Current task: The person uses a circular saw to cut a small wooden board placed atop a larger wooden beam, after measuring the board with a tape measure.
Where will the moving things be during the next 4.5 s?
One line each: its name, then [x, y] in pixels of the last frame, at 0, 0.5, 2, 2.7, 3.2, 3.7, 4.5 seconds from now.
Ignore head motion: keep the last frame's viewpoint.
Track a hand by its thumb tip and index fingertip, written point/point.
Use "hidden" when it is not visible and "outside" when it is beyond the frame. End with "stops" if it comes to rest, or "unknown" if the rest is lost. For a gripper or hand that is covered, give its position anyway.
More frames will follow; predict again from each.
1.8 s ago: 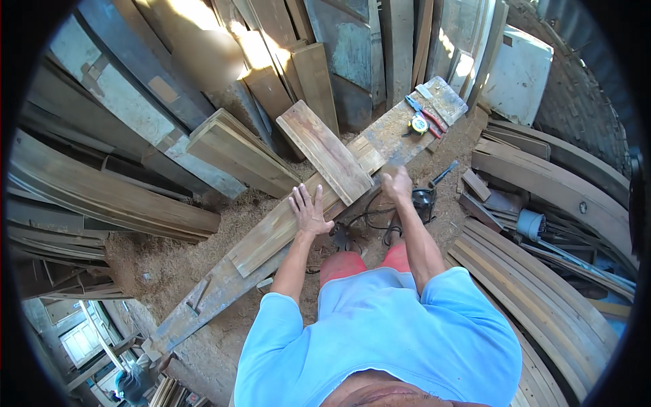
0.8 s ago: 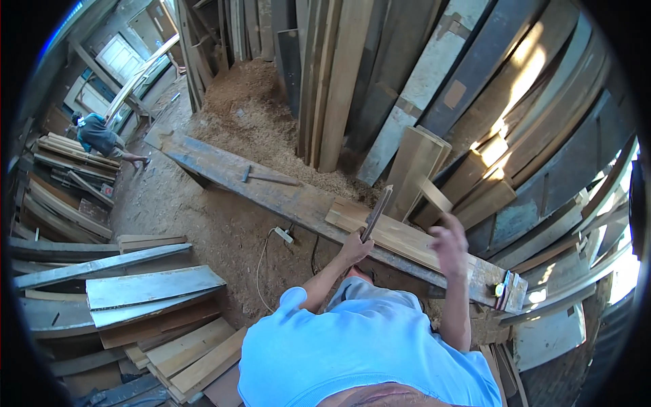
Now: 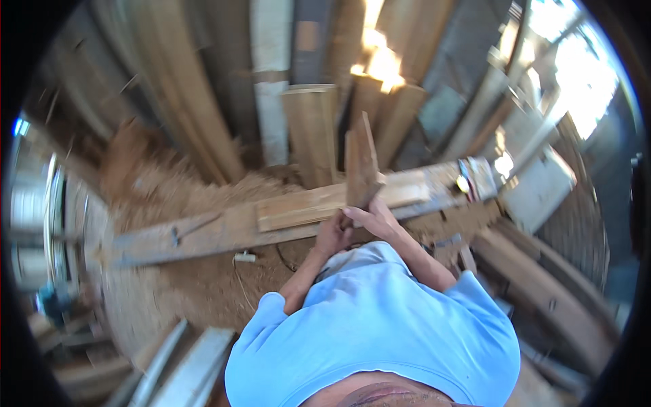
wooden saw guide with cross strip: [361, 165] [406, 181] [217, 225] [222, 218] stops
long light wooden board: [339, 201] [339, 201] [339, 201] [339, 201] [339, 201] [349, 209] [359, 211]
yellow tape measure: [463, 184] [463, 184] [436, 219] [351, 239] [391, 201] [372, 188] [435, 186]
left hand: [351, 227]/[348, 218] [379, 240]/[377, 229] [250, 264]/[236, 257] [341, 244]/[340, 244] [334, 223]/[320, 216] [357, 200]/[338, 201] [340, 206]/[325, 205]
right hand: [346, 212]/[348, 200] [399, 222]/[401, 205] [445, 210]/[433, 209] [351, 248]/[344, 227] [390, 207]/[385, 197] [369, 195]/[365, 186] [435, 192]/[427, 181]

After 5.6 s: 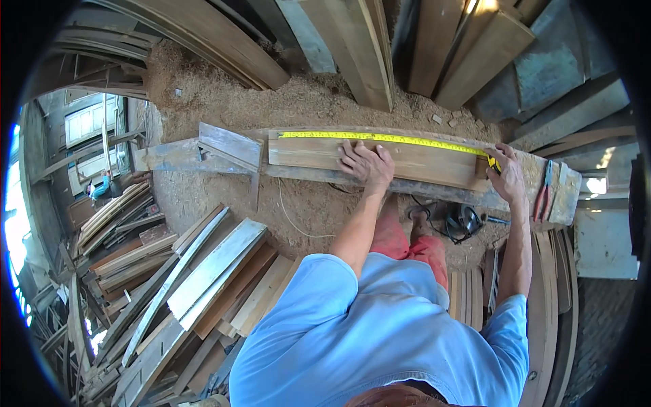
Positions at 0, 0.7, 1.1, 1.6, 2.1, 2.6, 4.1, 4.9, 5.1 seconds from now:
long light wooden board: [378, 156] [393, 152] [393, 152] [393, 152] [393, 152] [393, 152] [406, 156] [397, 157] [396, 150]
yellow tape measure: [494, 163] [497, 165] [494, 163] [480, 169] [478, 191] [496, 194] [537, 204] stops
left hand: [378, 145]/[359, 141] [276, 132]/[276, 135] [270, 132]/[269, 131] [261, 142]/[260, 139] [276, 159]/[272, 156] [271, 153]/[271, 155] [375, 169]/[391, 142] [367, 181]/[387, 144] [364, 172]/[388, 137]
right hand: [493, 172]/[489, 149] [491, 172]/[490, 150] [488, 170]/[485, 147] [478, 176]/[471, 157] [475, 199]/[472, 181] [490, 202]/[487, 182] [506, 192]/[517, 178] [470, 186]/[491, 174] [468, 182]/[489, 170]

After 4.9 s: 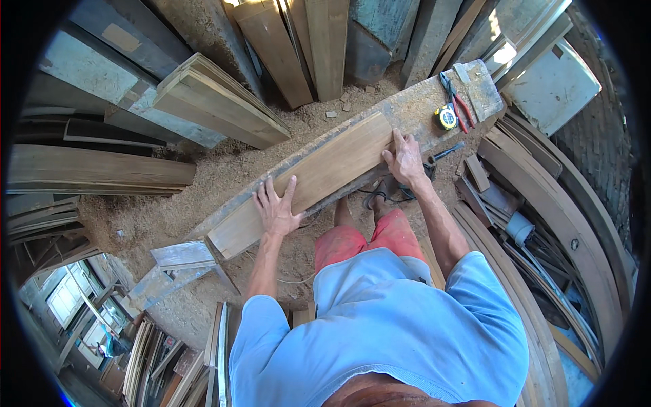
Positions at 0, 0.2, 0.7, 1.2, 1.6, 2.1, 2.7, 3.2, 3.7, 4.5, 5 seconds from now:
wooden saw guide with cross strip: [183, 255] [183, 255] [183, 255] [183, 255] [189, 236] [186, 247] [243, 171] [325, 139] [328, 116] [329, 117] [332, 118]
long light wooden board: [303, 183] [299, 178] [289, 185] stops
left hand: [302, 216]/[293, 177] [295, 210]/[290, 171] [312, 201]/[295, 172] [277, 180]/[263, 161] [233, 247]/[214, 254] [233, 253]/[223, 252] [281, 225]/[269, 215] [334, 221]/[333, 193] [320, 196]/[336, 173] stops
right hand: [386, 154]/[397, 129] [382, 153]/[393, 128] [384, 155]/[382, 136] [393, 204]/[392, 198] [414, 196]/[413, 194] [393, 189]/[396, 186] [331, 209]/[329, 203] [350, 184]/[350, 179] [348, 165]/[345, 164] [351, 167]/[348, 168] [389, 206]/[390, 212]

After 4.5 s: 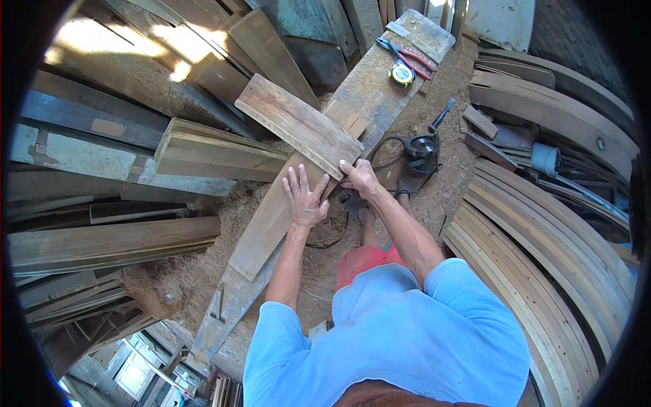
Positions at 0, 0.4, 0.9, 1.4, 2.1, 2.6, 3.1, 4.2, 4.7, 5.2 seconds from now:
wooden saw guide with cross strip: [299, 126] [300, 126] [292, 145] [292, 147] [297, 124] stops
teal circular saw: [421, 153] [421, 153] [421, 153] [436, 147] [462, 167] [404, 184] [363, 190] [385, 176] [366, 188] [361, 193]
left hand: [325, 201]/[328, 173] [322, 202]/[326, 175] [317, 221]/[317, 205] [319, 223]/[319, 207] [322, 207]/[325, 180] [325, 201]/[327, 174] [328, 203]/[306, 171] [325, 205]/[297, 175] unknown
right hand: [340, 162]/[340, 165] [398, 186]/[402, 192] [406, 180]/[407, 179] [428, 170]/[428, 165] [454, 183]/[458, 183] [424, 194]/[427, 182] [397, 190]/[397, 174] [413, 181]/[413, 171] [401, 182]/[400, 166] [404, 186]/[404, 172]

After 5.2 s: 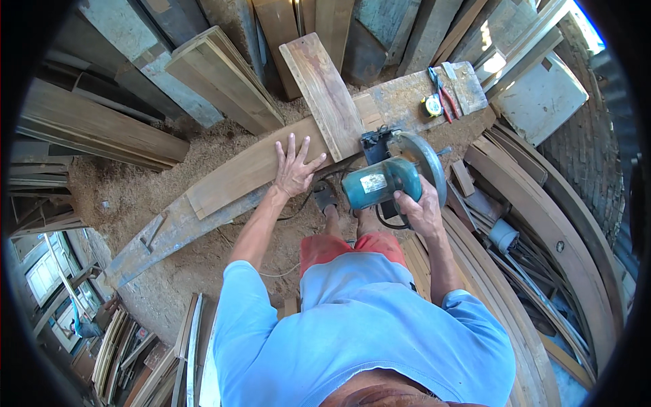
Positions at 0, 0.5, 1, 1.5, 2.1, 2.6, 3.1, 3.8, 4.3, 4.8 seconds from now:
teal circular saw: [394, 175] [413, 177] [404, 171] [394, 168] [378, 166] [363, 164] [358, 157] [352, 146] [393, 177] [411, 175]
left hand: [308, 175]/[325, 154] [308, 175]/[324, 156] [309, 175]/[325, 157] [310, 174]/[326, 156] [311, 177]/[298, 137] stops
right hand: [398, 193]/[400, 183] [415, 190]/[419, 182] [405, 186]/[409, 177] [393, 187]/[396, 173] [379, 186]/[383, 172] [362, 185]/[366, 175] [358, 178]/[356, 164] [351, 165]/[351, 154] [395, 197]/[395, 182] [412, 193]/[411, 180]

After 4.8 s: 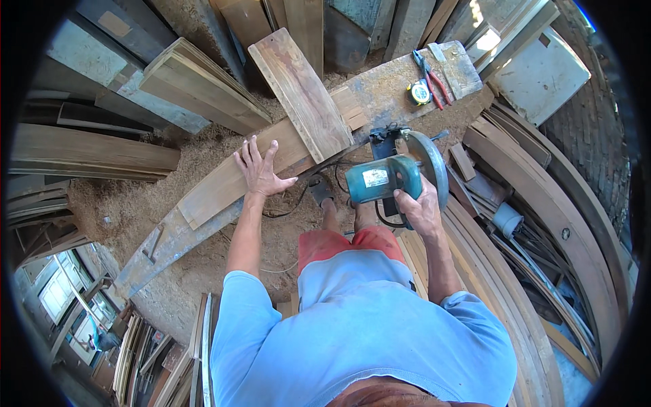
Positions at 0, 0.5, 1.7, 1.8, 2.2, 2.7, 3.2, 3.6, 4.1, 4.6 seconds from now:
teal circular saw: [397, 173] [387, 172] [356, 168] [350, 168] [337, 163] [329, 153] [324, 145] [331, 152] [381, 184] [386, 174]
right hand: [398, 193]/[398, 177] [387, 192]/[388, 180] [359, 193]/[361, 182] [353, 194]/[355, 181] [339, 190]/[337, 176] [331, 178]/[328, 163] [326, 169]/[322, 154] [334, 175]/[333, 159] [383, 210]/[384, 194] [388, 197]/[390, 183]

